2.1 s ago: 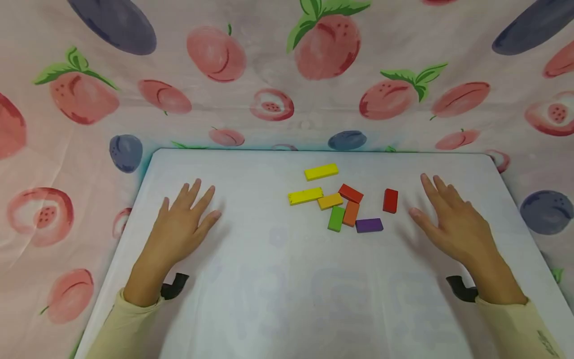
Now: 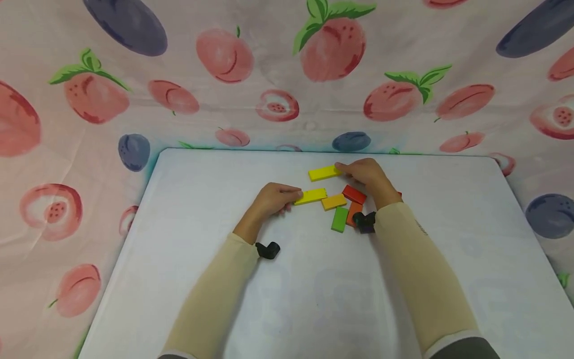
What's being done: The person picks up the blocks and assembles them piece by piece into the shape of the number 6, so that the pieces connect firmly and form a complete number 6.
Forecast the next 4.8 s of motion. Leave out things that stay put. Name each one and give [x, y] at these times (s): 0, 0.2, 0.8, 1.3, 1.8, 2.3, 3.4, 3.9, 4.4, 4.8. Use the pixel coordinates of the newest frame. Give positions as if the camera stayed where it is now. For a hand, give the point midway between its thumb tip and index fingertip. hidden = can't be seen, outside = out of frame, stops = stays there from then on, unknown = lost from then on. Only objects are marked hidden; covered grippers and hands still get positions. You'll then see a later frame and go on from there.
long yellow block: [310, 196] [310, 196] [308, 196] [302, 199] [290, 202] [275, 206] stops
long yellow block: [325, 173] [325, 173] [325, 173] [325, 173] [323, 176] [318, 182] [305, 187] [302, 182] [297, 180] [296, 179]
left hand: [304, 194] [304, 194] [300, 197] [295, 202] [283, 206] [268, 212] [270, 216] [274, 204] stops
right hand: [343, 169] [342, 169] [341, 173] [340, 173] [338, 174] [333, 180] [321, 184] [317, 180] [311, 176] [311, 176]

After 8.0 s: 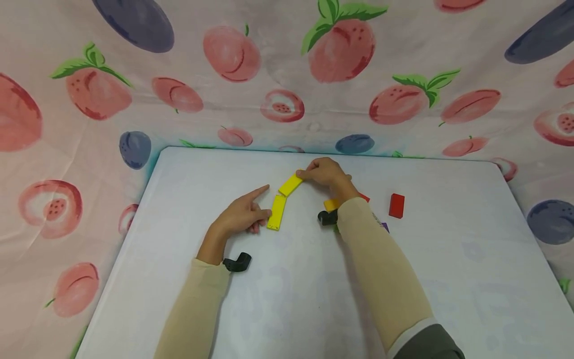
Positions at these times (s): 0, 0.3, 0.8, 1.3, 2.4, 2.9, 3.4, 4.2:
right hand: [305, 175] [305, 175] [305, 176] [305, 177] [327, 172] [332, 192] [336, 201] [338, 202]

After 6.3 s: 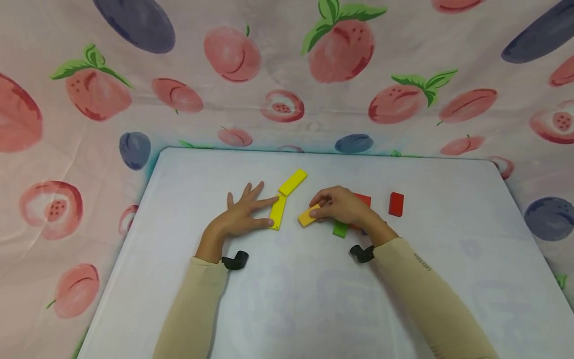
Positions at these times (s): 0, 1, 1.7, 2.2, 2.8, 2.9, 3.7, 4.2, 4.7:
amber block: [310, 215] [298, 225] [298, 227] stops
right hand: [310, 211] [301, 219] stops

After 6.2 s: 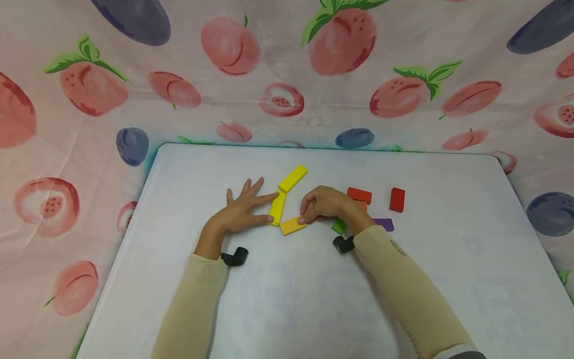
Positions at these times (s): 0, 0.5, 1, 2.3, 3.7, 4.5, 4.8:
right hand: [302, 218] [301, 217] [320, 197] [391, 195] [397, 197] [396, 201] [399, 202]

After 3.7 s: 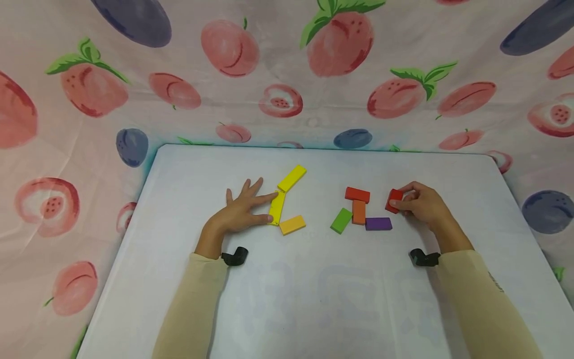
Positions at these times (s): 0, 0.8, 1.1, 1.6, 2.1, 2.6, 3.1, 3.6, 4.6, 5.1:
red block: [395, 200] [394, 203] [395, 206] [392, 207] [393, 204] [394, 205] [393, 205] [396, 203] [356, 221] [338, 226]
right hand: [394, 197] [394, 200] [396, 201] [394, 201] [391, 203] [391, 206] [393, 202] [393, 196] [352, 214] [334, 221]

